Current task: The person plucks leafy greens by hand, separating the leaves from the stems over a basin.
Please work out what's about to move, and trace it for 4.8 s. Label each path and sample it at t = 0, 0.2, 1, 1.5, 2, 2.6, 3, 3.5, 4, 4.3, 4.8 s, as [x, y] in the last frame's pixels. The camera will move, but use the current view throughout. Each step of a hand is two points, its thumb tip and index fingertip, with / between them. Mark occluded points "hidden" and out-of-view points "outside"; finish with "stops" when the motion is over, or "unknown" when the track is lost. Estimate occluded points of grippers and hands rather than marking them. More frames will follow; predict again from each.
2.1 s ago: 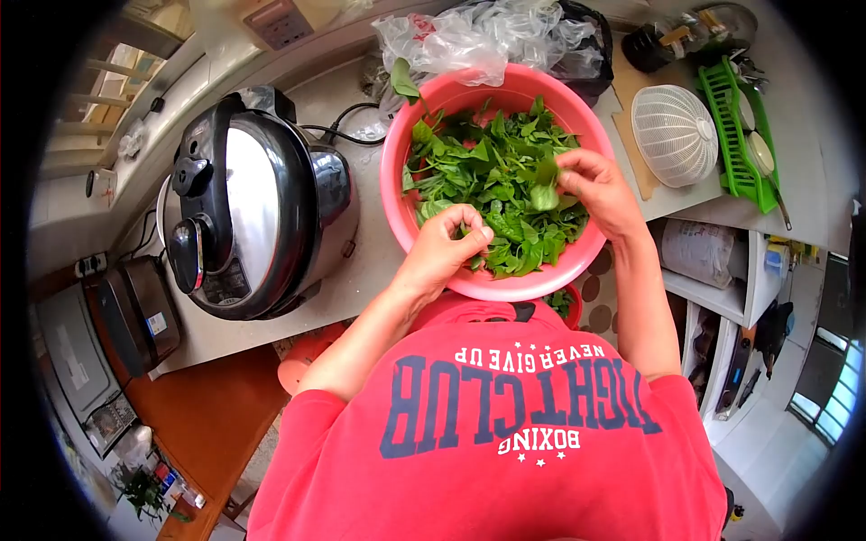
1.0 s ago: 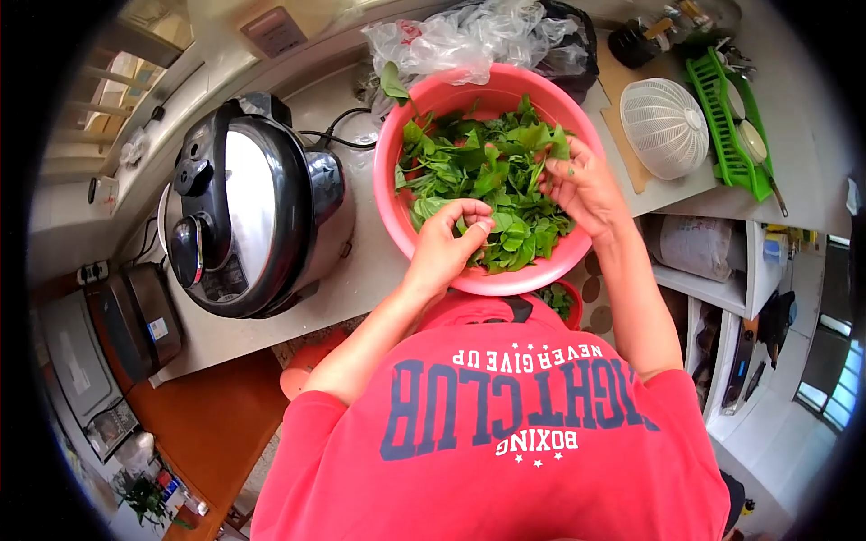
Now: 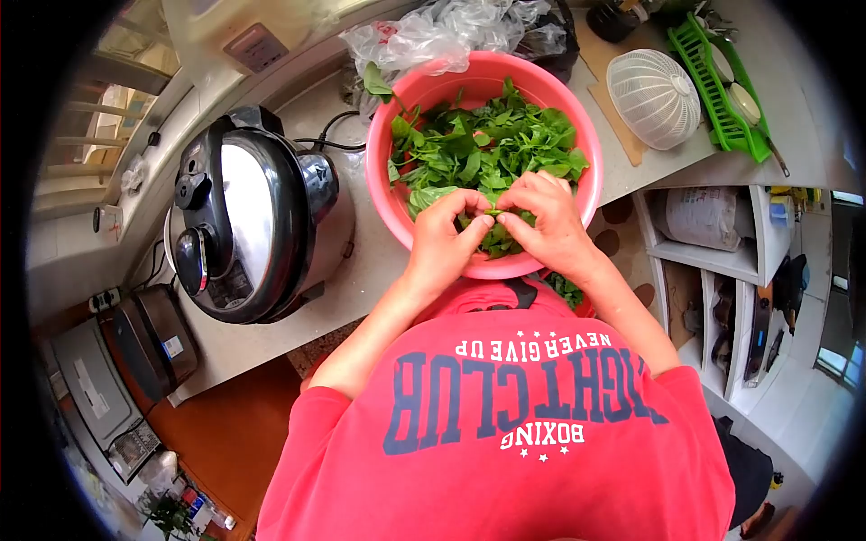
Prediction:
leafy green sprig: [497, 227] [495, 236] [485, 246] [434, 206] [433, 242] [462, 259] [486, 252] [491, 263] [483, 264] [491, 246] [512, 246]
green stem with several leaves: hidden hidden hidden hidden hidden hidden hidden hidden [457, 102] [507, 106] [507, 177]
broad-leaved green sprig: hidden hidden hidden hidden hidden [530, 123] [536, 171] [508, 189] hidden hidden hidden
left hand: [487, 220]/[482, 209] [487, 223]/[484, 205] [482, 229]/[483, 222] [407, 186]/[409, 177] [416, 202]/[419, 198] [449, 217]/[445, 211] [481, 209]/[474, 205] [492, 233]/[489, 223] [484, 237]/[481, 228] [493, 212]/[489, 204] [515, 200]/[505, 189]
right hand: [509, 217]/[507, 206] [500, 220]/[501, 213] [493, 232]/[491, 234] [538, 186]/[535, 188] [542, 105]/[535, 96] [555, 111]/[542, 101] [563, 158]/[566, 143] [533, 96]/[523, 91] [482, 95]/[473, 94] [527, 129]/[524, 118] [526, 196]/[524, 187]

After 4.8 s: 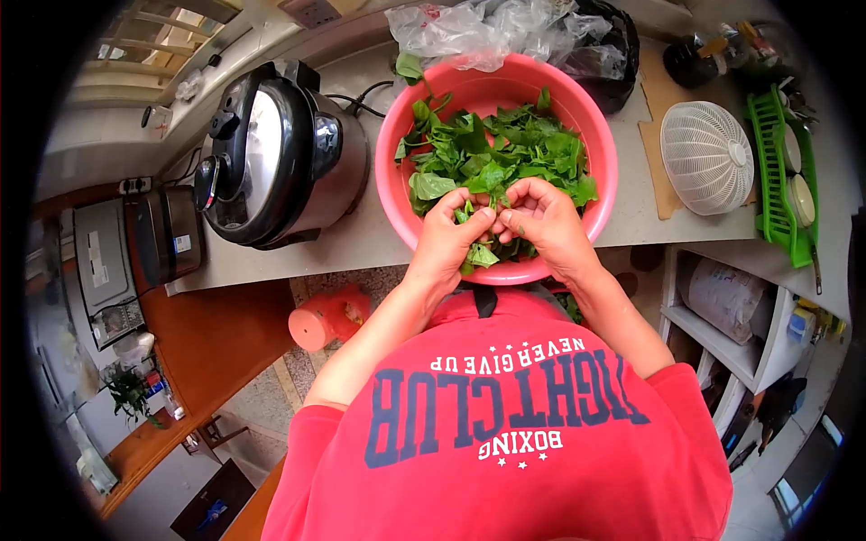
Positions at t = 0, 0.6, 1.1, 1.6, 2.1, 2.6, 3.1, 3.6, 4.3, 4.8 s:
leafy green sprig: [476, 254] [469, 259] [485, 264] [461, 252] [424, 266] hidden hidden hidden hidden hidden
green stem with several leaves: [492, 187] [484, 194] [494, 199] [481, 177] [454, 196] [453, 248] [439, 264] [432, 262] [432, 256] [428, 250]
left hand: [493, 211]/[490, 198] [484, 216]/[482, 203] [502, 222]/[502, 209] [480, 207]/[481, 193] [450, 224]/[453, 211] [447, 238]/[445, 219] [431, 233]/[430, 213] [432, 229]/[441, 215] [444, 215]/[444, 217] [442, 221]/[448, 214]
right hand: [503, 211]/[506, 202] [504, 215]/[504, 213] [510, 213]/[512, 218] [540, 215]/[539, 208] [513, 245]/[508, 243] [471, 243]/[472, 237] [448, 250]/[452, 246] [457, 242]/[458, 240] [456, 239]/[457, 241] [478, 233]/[478, 233]

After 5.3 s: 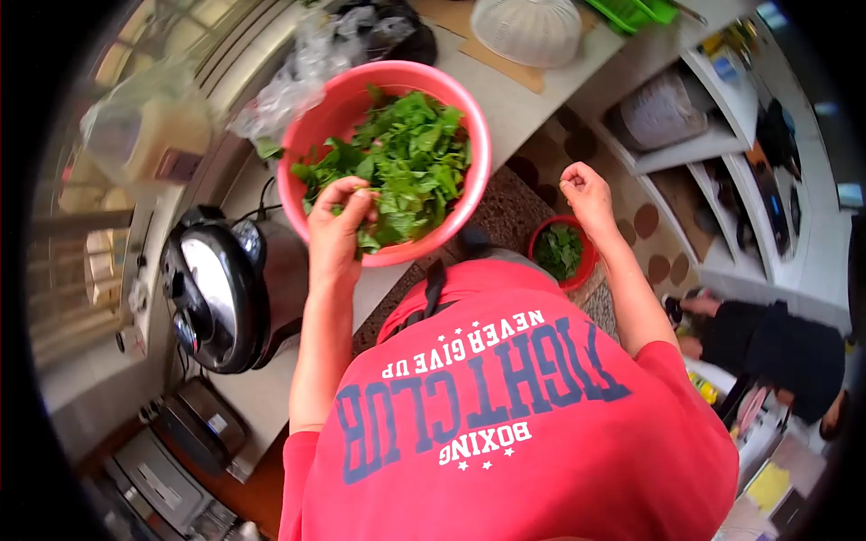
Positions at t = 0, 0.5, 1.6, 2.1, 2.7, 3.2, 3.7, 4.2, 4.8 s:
green stem with several leaves: [365, 230] [374, 214] [396, 237] [343, 253] [354, 257] [356, 244] [355, 253] [357, 255] [363, 252]
green sprig with pointed leaf: hidden hidden hidden hidden [354, 119] [402, 121] hidden hidden hidden
long-stemmed leafy sprig: hidden hidden hidden hidden hidden hidden hidden [415, 129] [373, 109]
left hand: [365, 191]/[364, 184] [377, 175]/[375, 168] [380, 226]/[372, 216] [320, 226]/[316, 219] [318, 238]/[317, 234] [317, 220]/[319, 216] [313, 222]/[316, 221] [319, 223]/[319, 223] [331, 211]/[332, 208]
right hand: [563, 183]/[565, 182] [603, 244]/[601, 242] [392, 221]/[394, 214] [393, 127]/[387, 125] [371, 109]/[355, 110] [407, 106]/[401, 95] [417, 121]/[435, 117] [424, 131]/[412, 125] [402, 106]/[398, 107]

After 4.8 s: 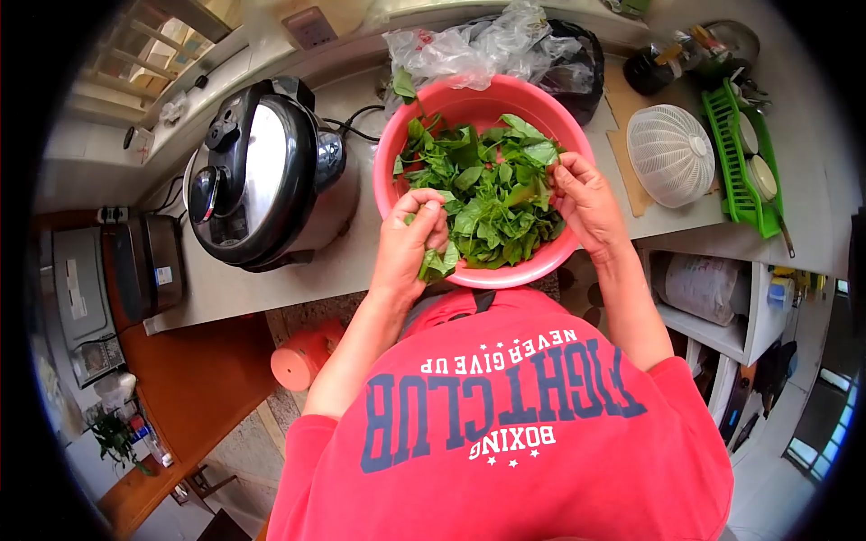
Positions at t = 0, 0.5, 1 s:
long-stemmed leafy sprig: [536, 149] [494, 188] [489, 196]
left hand: [436, 204]/[439, 201] [484, 210]/[483, 204] [475, 213]/[475, 209]
right hand: [560, 170]/[555, 166] [521, 198]/[514, 195] [498, 226]/[498, 219]

